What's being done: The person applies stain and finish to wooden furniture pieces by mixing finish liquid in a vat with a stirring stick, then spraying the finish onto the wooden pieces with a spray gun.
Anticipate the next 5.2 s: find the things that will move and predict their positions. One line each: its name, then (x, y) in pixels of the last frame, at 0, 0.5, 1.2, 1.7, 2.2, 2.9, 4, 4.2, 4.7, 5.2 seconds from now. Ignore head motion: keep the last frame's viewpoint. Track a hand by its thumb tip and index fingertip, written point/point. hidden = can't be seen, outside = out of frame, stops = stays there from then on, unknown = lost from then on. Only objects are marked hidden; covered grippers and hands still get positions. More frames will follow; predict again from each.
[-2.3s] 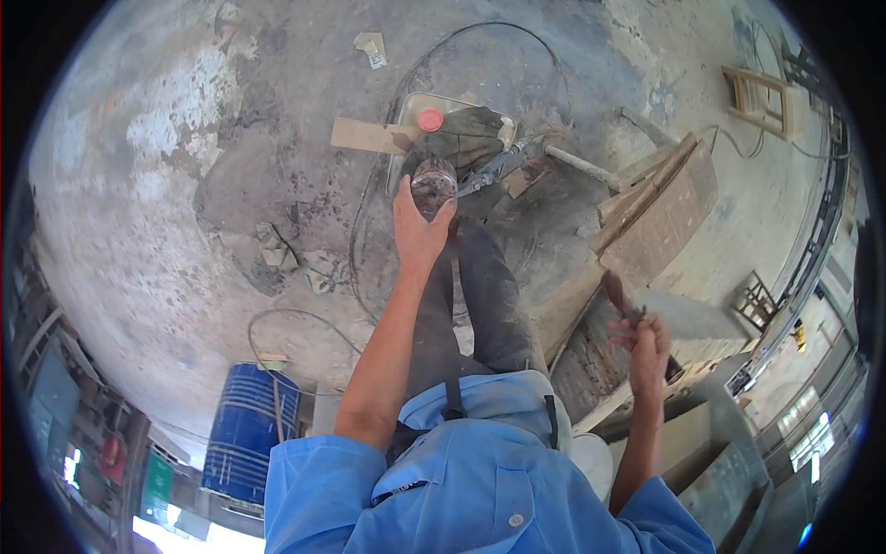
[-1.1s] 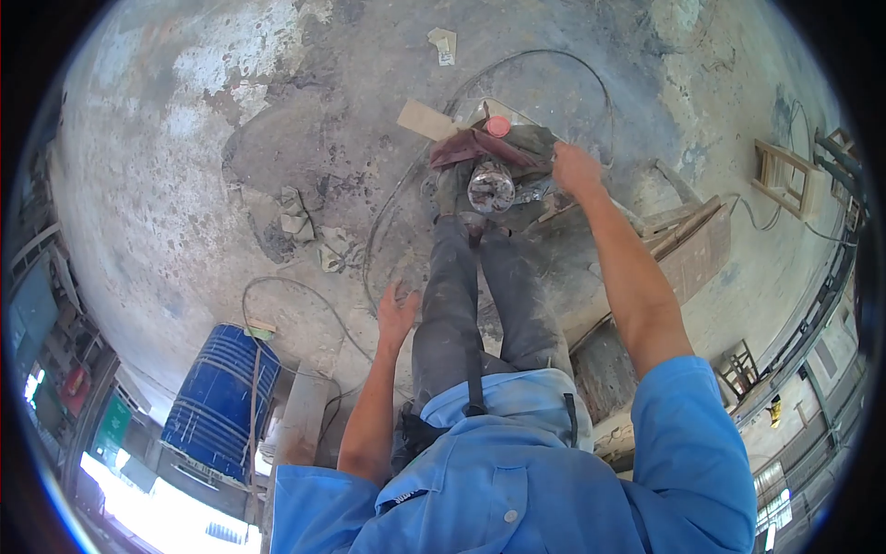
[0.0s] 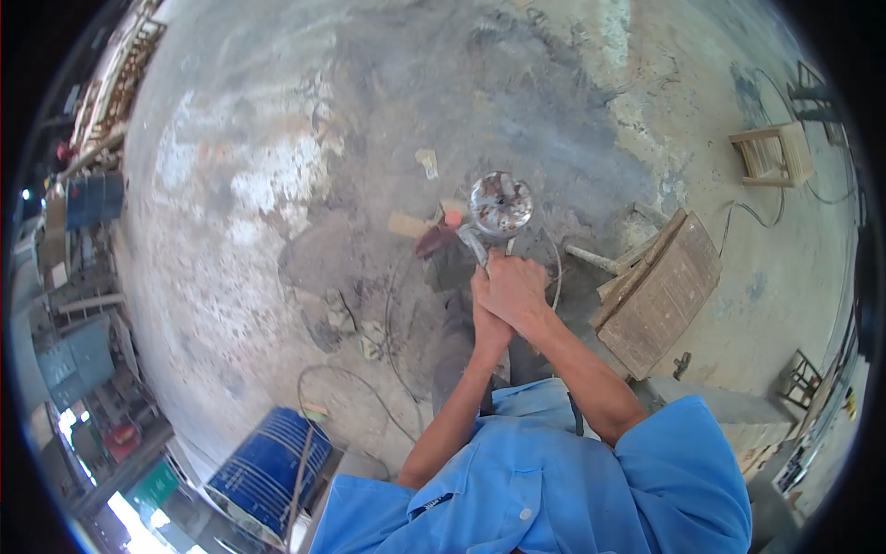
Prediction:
metal spray gun with paint cup: (489, 233) (607, 296) (551, 473) (516, 515) (532, 530) (527, 538) (521, 544) (519, 543) (518, 538) (525, 537)
stained metal spray cup lid: (500, 201) (673, 288) (542, 540) outside outside stops
left hand: (518, 290)/(492, 265) (597, 363)/(595, 352) (531, 529)/(533, 527) outside/(512, 553) outside (541, 549)/(547, 551) (535, 548)/(537, 548) (531, 547)/(535, 547) stops
right hand: (483, 272)/(497, 267) (670, 475)/(723, 451) outside outside outside outside outside stops

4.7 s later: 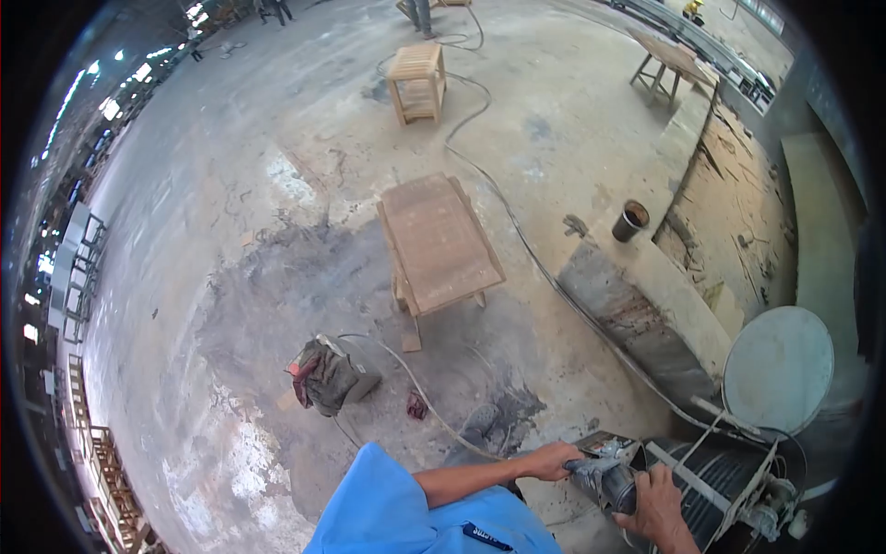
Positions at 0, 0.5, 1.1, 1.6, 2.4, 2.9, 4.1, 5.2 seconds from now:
metal spray gun with paint cup: (598, 478) (604, 470) (615, 470) (625, 459) (626, 457) (621, 461) (613, 458) (652, 443)
stained metal spray cup lid: (626, 492) (625, 490) (631, 478) (632, 466) (631, 465) (626, 467) (623, 464) (709, 466)
left hand: (569, 471)/(581, 464) (571, 470)/(577, 464) (618, 495)/(643, 448) (630, 477)/(645, 447) (627, 475)/(647, 443) (625, 480)/(639, 451) (616, 475)/(636, 453) (641, 461)/(664, 425)
right hand: (617, 522)/(641, 484) (617, 522)/(637, 479) (626, 502)/(645, 463) (633, 485)/(654, 446) (635, 482)/(653, 447) (628, 483)/(649, 448) (629, 486)/(628, 448) (712, 474)/(738, 451)

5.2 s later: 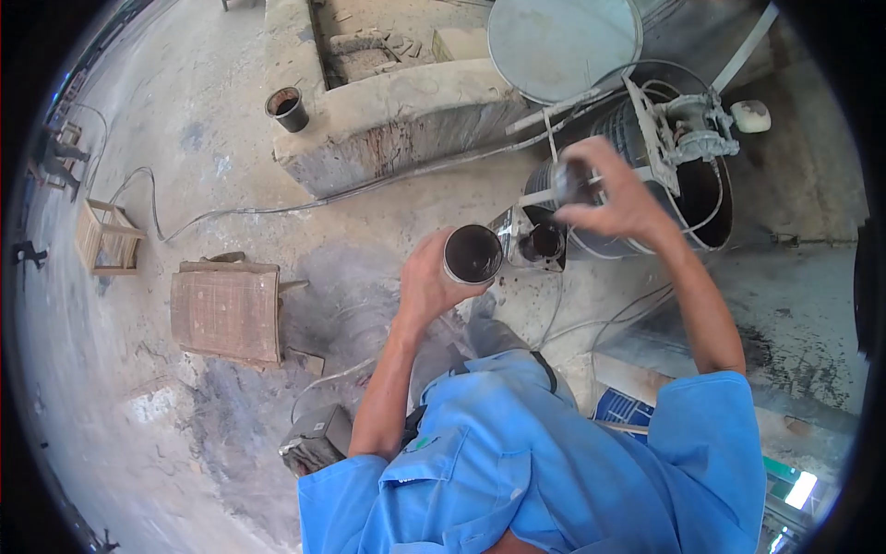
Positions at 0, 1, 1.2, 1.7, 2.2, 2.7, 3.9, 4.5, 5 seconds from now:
metal spray gun with paint cup: (471, 258) (549, 234) (546, 236) (528, 236) (524, 234) (534, 235) (524, 248) (512, 240) (522, 237)
stained metal spray cup lid: (572, 184) (662, 158) stops
dark pouring cup with handle: (541, 242) (541, 242) (541, 242) (543, 242) (549, 241) (587, 225) (586, 198) (577, 195) (574, 197)
left hand: (485, 280)/(460, 232) (564, 253)/(542, 214) (564, 254)/(536, 217) (544, 255)/(519, 216) (540, 249)/(514, 215) (542, 257)/(516, 214) (539, 266)/(507, 230) (524, 265)/(489, 223) (538, 257)/(506, 218)
right hand: (568, 215)/(569, 161) (678, 165)/(684, 162) (611, 224)/(609, 223) (553, 252)/(556, 247) (562, 251)/(565, 243) (608, 229)/(605, 217) (622, 199)/(604, 178) (612, 191)/(598, 166) (613, 188)/(595, 168)

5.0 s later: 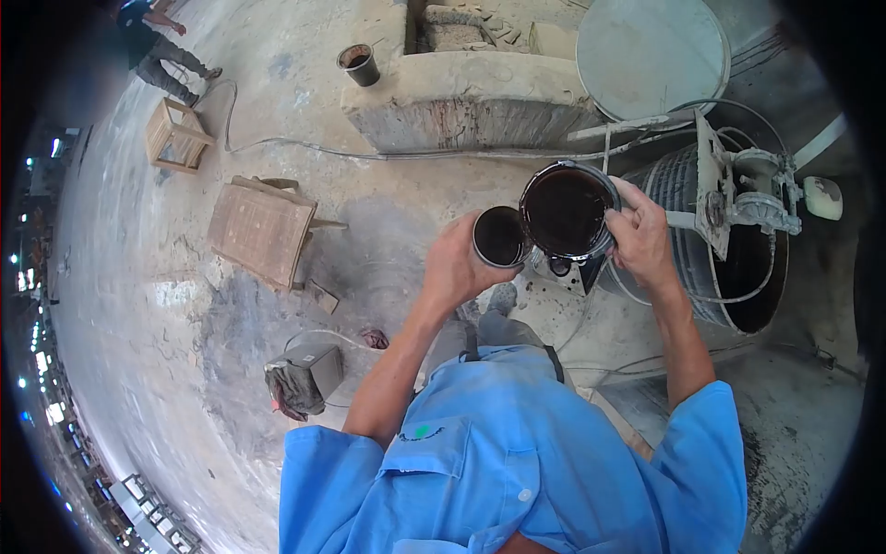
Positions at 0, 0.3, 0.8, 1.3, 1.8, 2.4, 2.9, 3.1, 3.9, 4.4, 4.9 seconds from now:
metal spray gun with paint cup: (500, 238) (497, 230) (489, 227) (481, 227) (475, 222) (480, 220) (508, 223) (517, 224) (504, 227) (509, 219) (522, 203)
dark pouring cup with handle: (568, 212) (557, 203) (543, 199) (535, 200) (525, 196) (530, 192) (563, 199) (574, 202) (591, 259) (569, 257) (567, 262)
left hand: (512, 263)/(490, 214) (507, 257)/(487, 208) (500, 255)/(476, 206) (499, 254)/(474, 204) (494, 249)/(471, 199) (496, 245)/(475, 198) (527, 246)/(505, 204) (534, 250)/(515, 210) (522, 252)/(496, 205) (531, 243)/(492, 199) (546, 223)/(503, 184)
right hand: (612, 214)/(599, 186) (606, 204)/(591, 171) (595, 197)/(582, 161) (587, 198)/(578, 159) (576, 197)/(568, 156) (580, 195)/(570, 157) (605, 201)/(598, 164) (619, 207)/(607, 174) (606, 273)/(609, 259) (582, 269)/(586, 261) (580, 273)/(584, 268)

